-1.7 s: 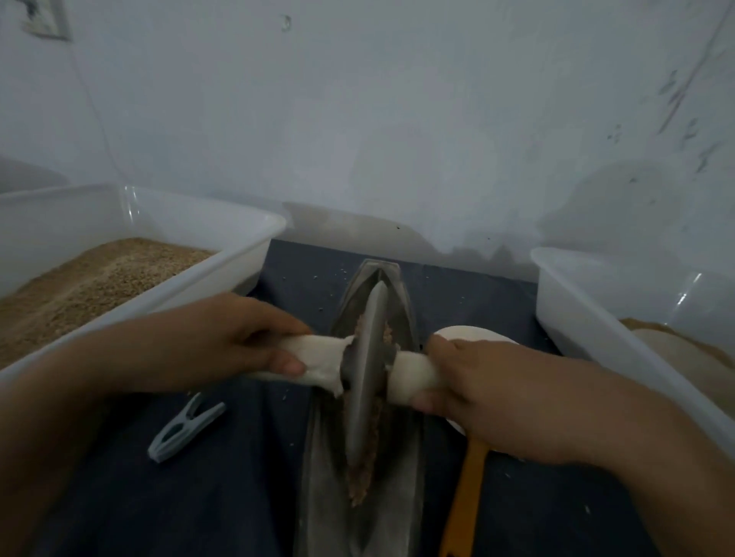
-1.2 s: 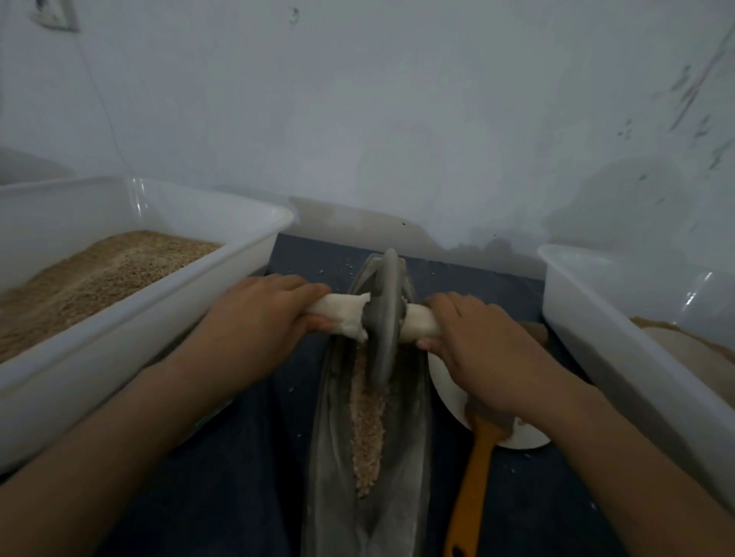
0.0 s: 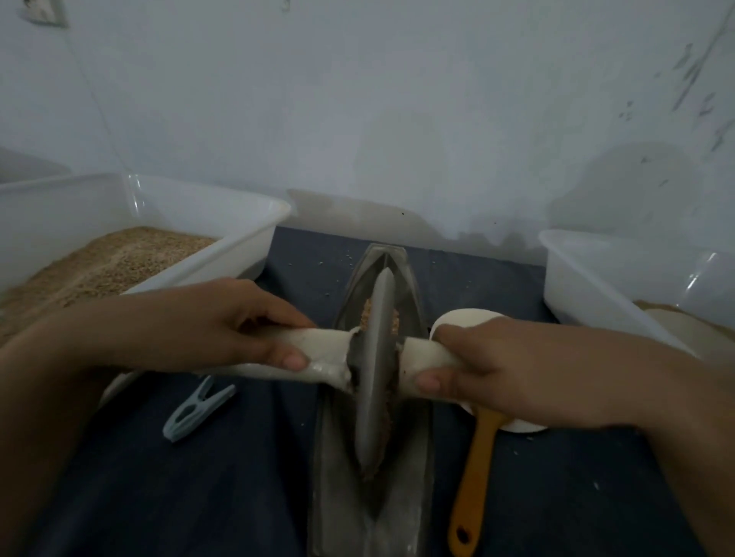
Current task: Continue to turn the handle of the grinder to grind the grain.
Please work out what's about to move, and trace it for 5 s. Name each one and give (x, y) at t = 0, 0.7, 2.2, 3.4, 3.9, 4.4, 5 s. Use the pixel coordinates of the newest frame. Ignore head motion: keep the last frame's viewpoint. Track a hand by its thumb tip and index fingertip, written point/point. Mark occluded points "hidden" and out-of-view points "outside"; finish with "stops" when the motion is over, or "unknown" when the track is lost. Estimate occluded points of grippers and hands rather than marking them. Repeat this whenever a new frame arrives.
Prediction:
metal grinding wheel with white-wrapped handles: (376, 362) (376, 367) (376, 350) (382, 320) (378, 322) (371, 356) (376, 325)
left hand: (324, 354)/(340, 353) (305, 376)/(341, 348) (320, 359)/(338, 338) (330, 323)/(342, 295) (335, 319)/(330, 314) (320, 361)/(342, 348) (328, 330)/(347, 302)
right hand: (408, 381)/(454, 379) (410, 388)/(461, 382) (408, 377)/(449, 375) (402, 340)/(433, 334) (402, 336)/(437, 336) (406, 382)/(452, 374) (397, 345)/(434, 336)

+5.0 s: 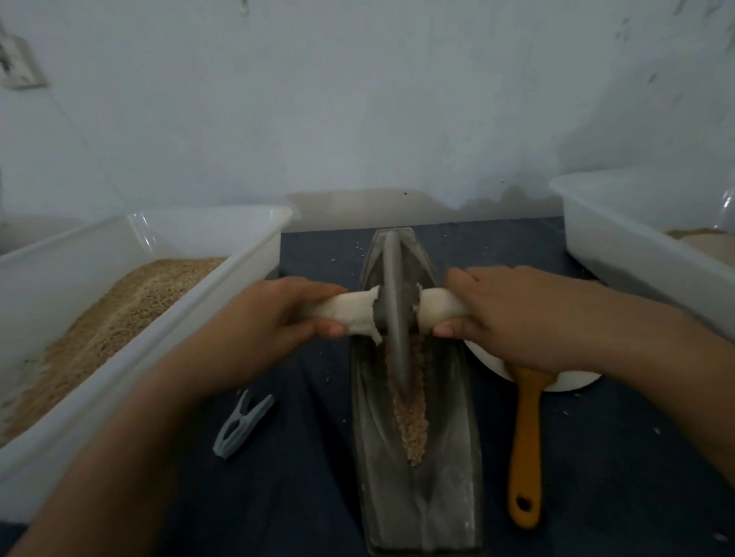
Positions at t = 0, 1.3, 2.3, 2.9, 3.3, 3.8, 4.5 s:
metal grinding wheel with white-wrapped handles: (396, 311) (401, 296) (401, 300) (402, 289) (406, 350) (401, 302) (402, 291)
left hand: (350, 325)/(363, 294) (349, 306)/(346, 272) (350, 318)/(355, 280) (348, 308)/(348, 272) (355, 366)/(379, 335) (351, 318)/(359, 274) (350, 309)/(353, 271)
right hand: (421, 327)/(457, 310) (425, 304)/(456, 298) (427, 315)/(446, 308) (431, 298)/(440, 276) (444, 370)/(489, 351) (423, 315)/(450, 304) (428, 299)/(437, 276)

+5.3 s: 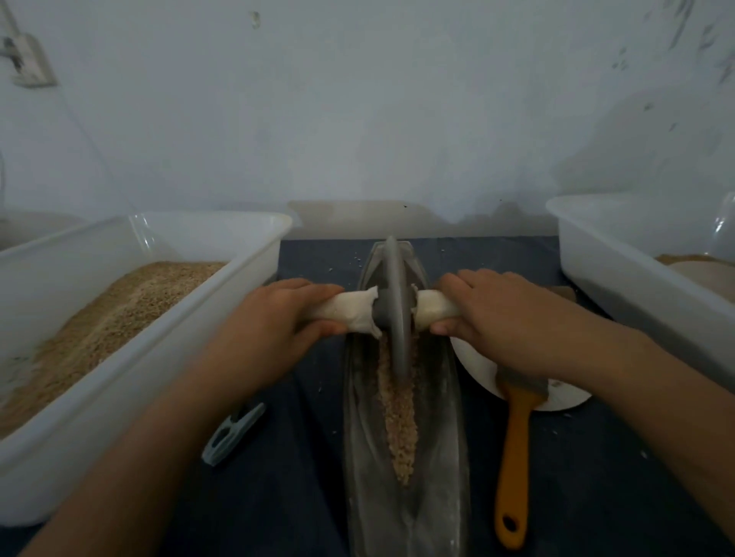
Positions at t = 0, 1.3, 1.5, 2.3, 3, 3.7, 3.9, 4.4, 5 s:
metal grinding wheel with white-wrapped handles: (396, 309) (395, 311) (399, 308) (395, 313) (394, 307) (395, 307) (394, 338) (394, 311) (384, 345)
left hand: (343, 322)/(351, 282) (345, 321)/(347, 289) (345, 322)/(350, 286) (347, 323)/(354, 295) (345, 319)/(348, 285) (346, 319)/(350, 284) (351, 356)/(362, 326) (344, 321)/(350, 289) (340, 365)/(363, 349)
right hand: (418, 320)/(431, 305) (420, 320)/(437, 312) (420, 322)/(432, 300) (417, 326)/(432, 305) (417, 318)/(423, 289) (421, 314)/(422, 283) (421, 355)/(430, 329) (421, 318)/(420, 291) (415, 356)/(432, 339)

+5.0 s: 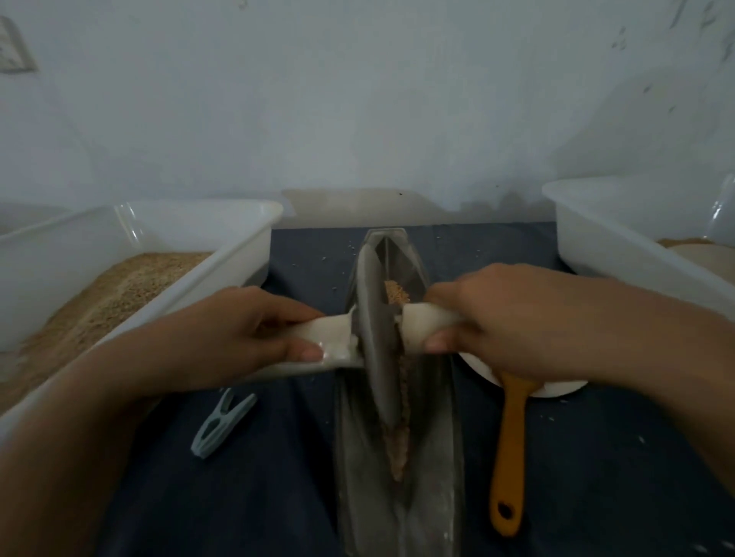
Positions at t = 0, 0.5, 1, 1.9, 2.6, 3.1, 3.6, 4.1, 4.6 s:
metal grinding wheel with white-wrapped handles: (377, 333) (385, 345) (389, 295) (386, 306) (388, 295) (380, 328) (382, 343) (390, 287) (374, 338)
left hand: (330, 354)/(355, 338) (336, 377)/(355, 344) (337, 309)/(340, 269) (339, 323)/(348, 283) (339, 310)/(346, 264) (346, 351)/(347, 331) (336, 364)/(361, 332) (340, 295)/(343, 249) (334, 361)/(344, 340)
right hand: (409, 344)/(426, 326) (414, 362)/(426, 336) (416, 302)/(414, 269) (411, 315)/(407, 280) (414, 306)/(410, 269) (410, 331)/(399, 303) (416, 363)/(426, 335) (415, 293)/(407, 252) (406, 341)/(392, 307)

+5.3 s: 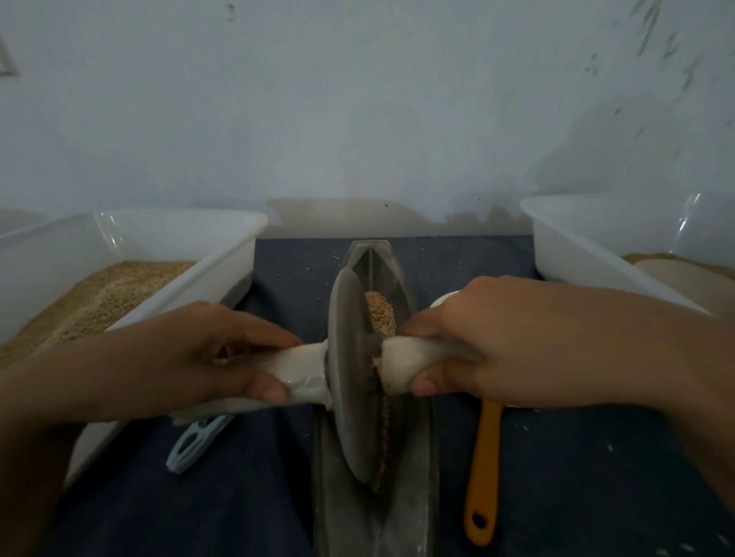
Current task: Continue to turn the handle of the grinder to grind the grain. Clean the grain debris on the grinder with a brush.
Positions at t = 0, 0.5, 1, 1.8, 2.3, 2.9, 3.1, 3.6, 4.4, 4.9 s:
metal grinding wheel with white-wrapped handles: (353, 370) (368, 313) (367, 325) (370, 322) (367, 296) stops
orange-handled brush: (489, 432) (489, 432) (489, 432) (489, 432) (489, 424) (520, 318) (559, 186) (441, 284) (399, 334) (400, 316)
left hand: (289, 407)/(334, 334) (315, 323)/(328, 292) (315, 336)/(327, 317) (321, 332)/(334, 304) (321, 311)/(320, 263) (323, 311)/(320, 263) (321, 311)/(320, 261) (323, 312)/(322, 264) stops
right hand: (390, 381)/(389, 349) (394, 320)/(379, 271) (394, 336)/(375, 298) (398, 330)/(377, 293) (492, 432)/(465, 410) (510, 362)/(502, 348) (521, 208)/(498, 217) (436, 251)/(429, 293) (367, 316)/(378, 324) (369, 311)/(379, 310)

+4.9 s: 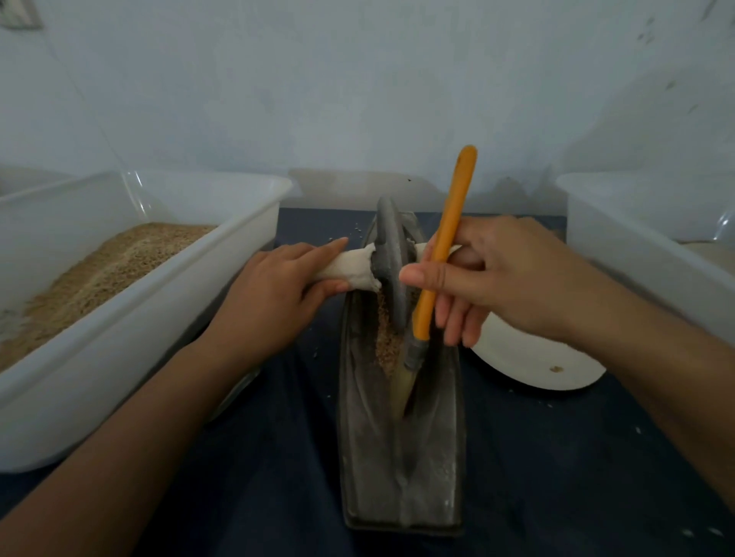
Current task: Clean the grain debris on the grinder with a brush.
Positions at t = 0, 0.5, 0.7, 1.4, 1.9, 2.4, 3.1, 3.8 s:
metal grinding wheel with white-wrapped handles: (393, 265) (402, 295) (393, 320) (389, 334) stops
orange-handled brush: (432, 281) (593, 100) (549, 132) (474, 200) (467, 230) (454, 244) (472, 197) (452, 229)
left hand: (346, 282)/(349, 235) (349, 320)/(379, 266) (316, 342)/(360, 297) (310, 347)/(324, 308) (317, 349)/(324, 313) (320, 349)/(330, 312) (312, 351)/(325, 314) (318, 354)/(340, 311)
right hand: (404, 271)/(410, 274) (599, 61)/(553, 89) (546, 111)/(512, 118) (489, 189)/(472, 188) (487, 189)/(461, 214) (467, 223)/(442, 233) (486, 181)/(476, 180) (454, 226)/(446, 229)

